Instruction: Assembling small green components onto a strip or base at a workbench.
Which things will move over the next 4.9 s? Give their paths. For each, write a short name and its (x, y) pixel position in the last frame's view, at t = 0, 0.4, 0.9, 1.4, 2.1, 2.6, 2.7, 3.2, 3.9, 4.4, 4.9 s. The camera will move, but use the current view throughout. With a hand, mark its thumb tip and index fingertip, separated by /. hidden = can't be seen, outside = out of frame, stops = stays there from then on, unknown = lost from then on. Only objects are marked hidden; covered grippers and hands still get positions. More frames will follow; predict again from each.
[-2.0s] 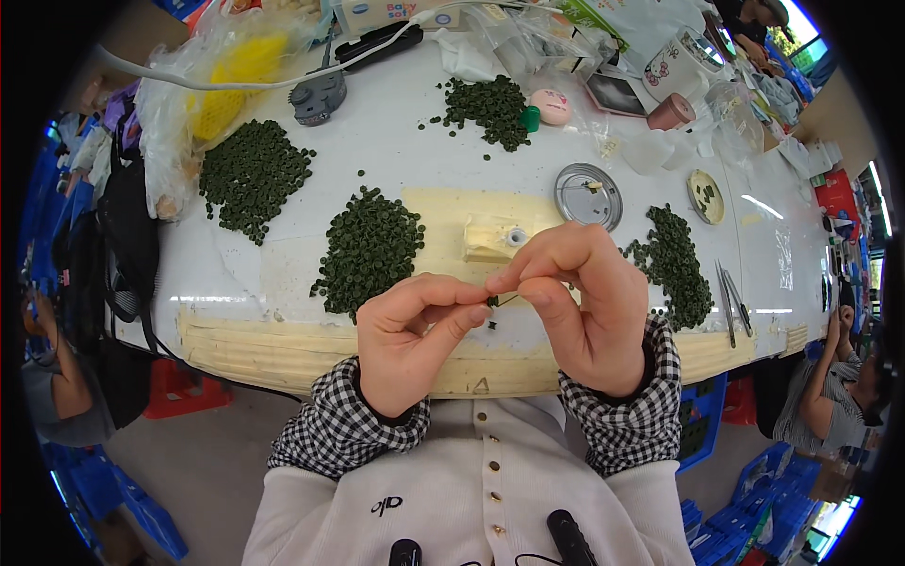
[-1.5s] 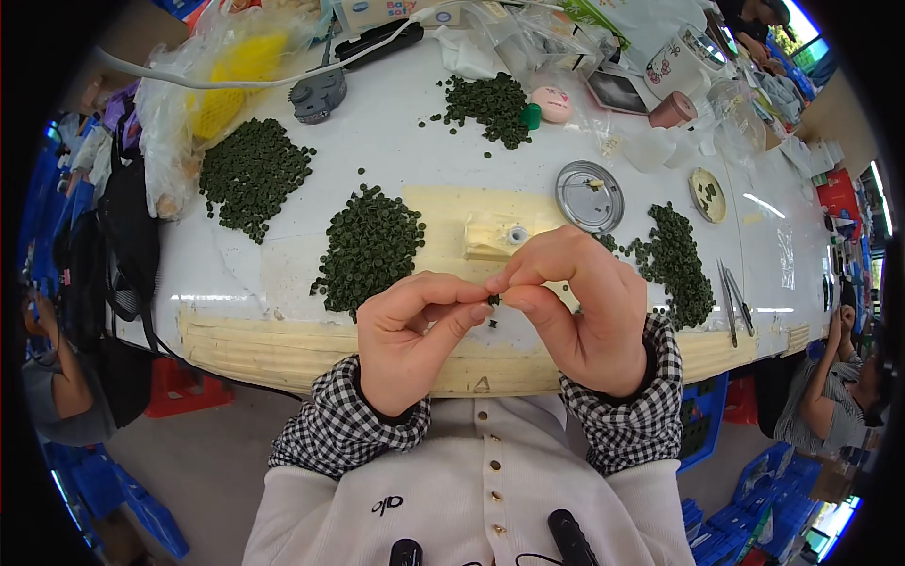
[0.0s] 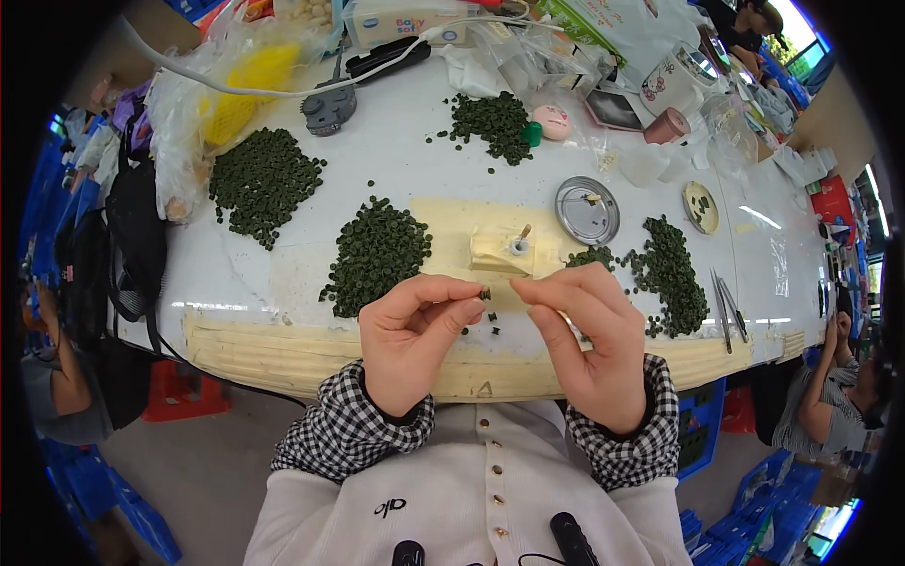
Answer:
small green wheel component: (485, 294) (490, 300) (498, 309) (492, 327) (483, 352) stops
left hand: (471, 309)/(474, 287) (476, 314)/(480, 292) (482, 317)/(492, 299) (458, 342)/(468, 332) (411, 291)/(408, 282) (411, 288)/(406, 283) (410, 286)/(405, 284) (404, 282)/(402, 281) (493, 324)/(510, 303) (488, 327)/(499, 302) (493, 338)/(504, 314)
right hand: (535, 312)/(526, 281) (512, 334)/(503, 294) (516, 339)/(510, 307) (585, 327)/(592, 318) (588, 319)/(592, 309) (585, 323)/(593, 311) (585, 321)/(593, 309) (583, 324)/(586, 313) (545, 340)/(542, 311) (534, 338)/(530, 310) (527, 337)/(526, 313)

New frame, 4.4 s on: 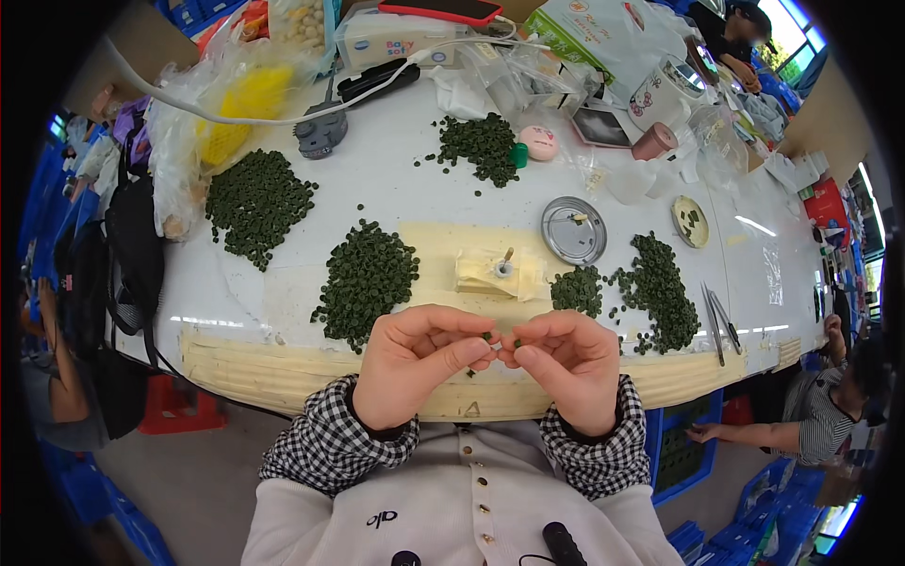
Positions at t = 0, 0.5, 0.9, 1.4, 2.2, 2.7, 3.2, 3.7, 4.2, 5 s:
glue applicator needle with tan handle: (508, 255) (508, 255) (508, 255) (508, 255) (508, 255) (508, 255) (543, 267) (505, 313) (511, 308) (505, 261)
small green wheel component: (486, 337) (495, 346) (498, 347) (494, 342) (490, 338) (480, 328) (477, 327) (483, 328) (483, 328) (475, 322)
left hand: (475, 348)/(485, 324) (479, 359)/(490, 335) (479, 361)/(487, 340) (477, 356)/(485, 338) (476, 354)/(482, 330) (468, 348)/(472, 321) (464, 345)/(468, 321) (468, 344)/(471, 323) (468, 344)/(471, 323) (458, 339)/(462, 317)
right hand: (520, 359)/(516, 331) (514, 358)/(511, 334) (506, 357)/(502, 335) (503, 359)/(500, 335) (499, 361)/(495, 334) (535, 296)/(543, 270) (543, 275)/(556, 256) (495, 319)/(507, 303) (501, 309)/(517, 294) (512, 351)/(500, 317)

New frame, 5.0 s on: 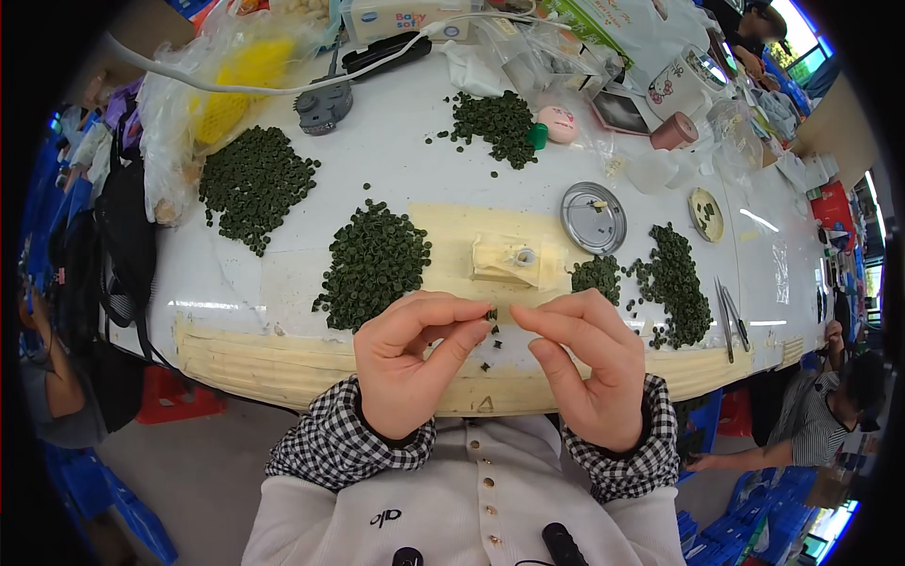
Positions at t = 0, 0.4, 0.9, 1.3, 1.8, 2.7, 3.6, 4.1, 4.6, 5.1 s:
small green wheel component: (492, 314) (494, 314) (499, 325) (499, 326) (499, 326) (500, 332) (480, 345) (468, 352) stops
left hand: (473, 331)/(478, 309) (476, 333)/(484, 308) (485, 341)/(493, 319) stops
right hand: (531, 347)/(522, 311) (516, 351)/(504, 311) (527, 355)/(507, 317) (525, 356)/(507, 319) (526, 356)/(508, 319) (527, 359)/(507, 325) (588, 322)/(595, 317) (548, 341)/(551, 328) (520, 353)/(509, 326) (521, 355)/(513, 329)

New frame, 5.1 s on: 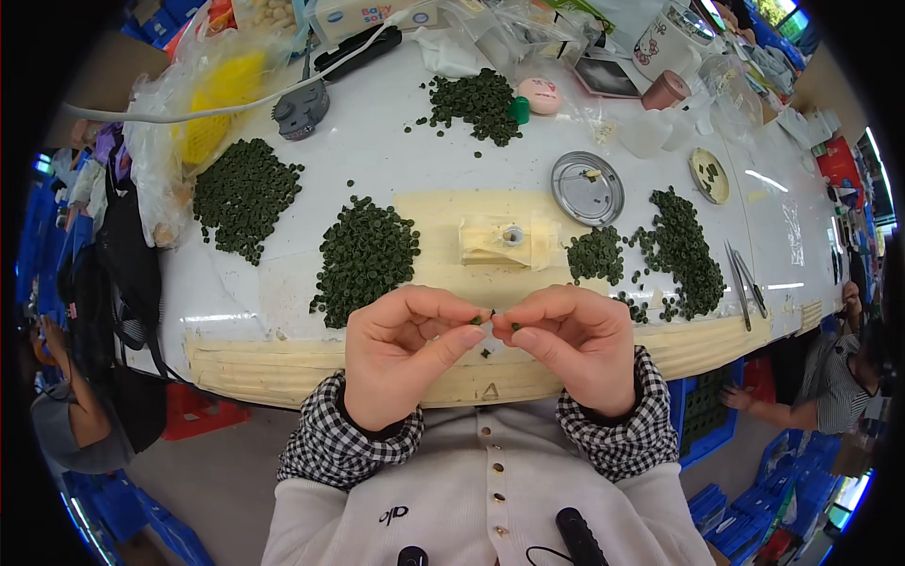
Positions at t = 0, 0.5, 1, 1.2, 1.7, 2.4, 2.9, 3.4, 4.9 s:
glue applicator needle with tan handle: (512, 231) (512, 231) (512, 231) (512, 231) (512, 231) (512, 231) (512, 231) (512, 231) (504, 306)
small green wheel component: (477, 321) (490, 329) (495, 334) (492, 333) (481, 311) stops
left hand: (473, 338)/(470, 311) (471, 343)/(475, 318) (476, 351)/(481, 325) (472, 349)/(476, 324) (463, 332)/(465, 309) stops
right hand: (518, 339)/(506, 313) (508, 340)/(499, 318) (505, 341)/(495, 319) (504, 345)/(490, 319) (506, 340)/(487, 306) (507, 338)/(487, 306) (504, 340)/(487, 309) (506, 339)/(487, 306) (498, 310)/(497, 290)

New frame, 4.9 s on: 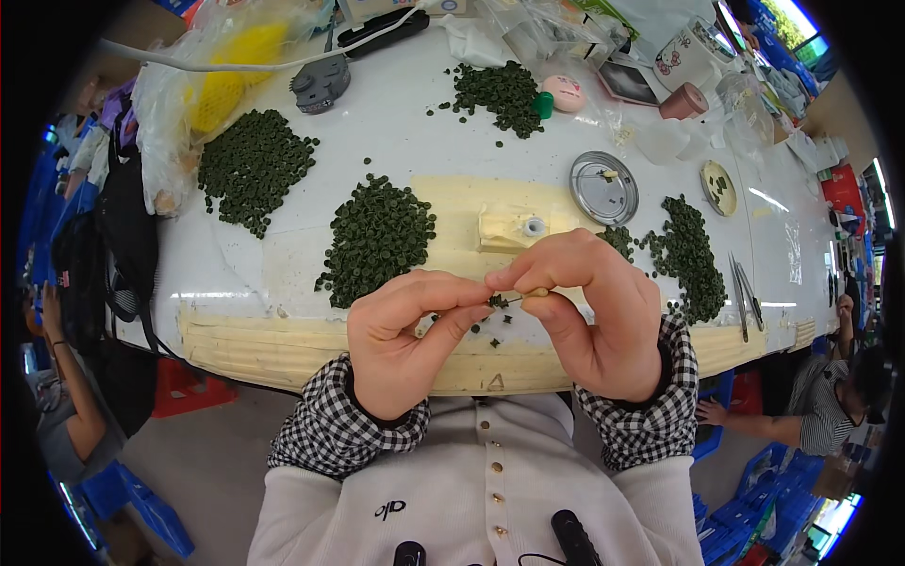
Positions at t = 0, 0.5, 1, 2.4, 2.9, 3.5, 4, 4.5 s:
glue applicator needle with tan handle: (529, 294) (528, 295) (534, 215) stops
small green wheel component: (495, 300) (495, 299) (488, 294) (490, 299) (496, 308) (467, 324) stops
left hand: (474, 313)/(478, 296) (473, 313)/(479, 296) (469, 307)/(475, 288) (473, 310)/(481, 290) (474, 317)/(484, 298) (443, 324)/(441, 313) (399, 294)/(400, 283) (399, 311)/(398, 300)
right hand: (521, 299)/(523, 278) (523, 296)/(528, 275) (556, 224)/(559, 205) (516, 335)/(504, 296) (548, 323)/(544, 291) (570, 325)/(576, 315) (566, 315)/(572, 308) (568, 309)/(577, 304)

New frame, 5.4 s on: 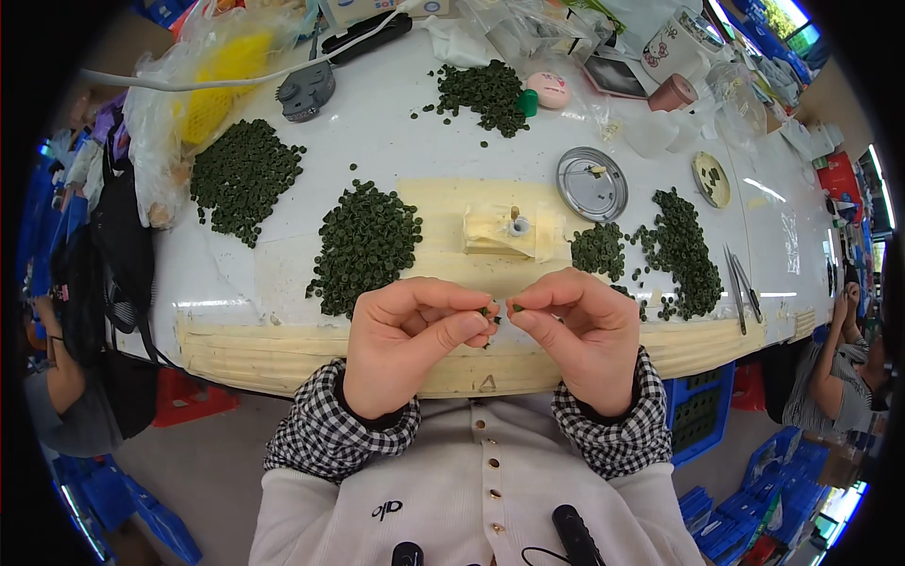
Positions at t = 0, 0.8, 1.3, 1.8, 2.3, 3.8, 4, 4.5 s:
glue applicator needle with tan handle: (515, 214) (515, 214) (515, 214) (515, 214) (515, 214) (511, 290) (508, 293) (549, 246)
right hand: (517, 323)/(517, 302) (504, 319)/(505, 302) (508, 328)/(497, 302) (513, 333)/(498, 305) (511, 336)/(497, 305) (506, 296)/(517, 277) (506, 298)/(514, 279) (538, 251)/(546, 235)

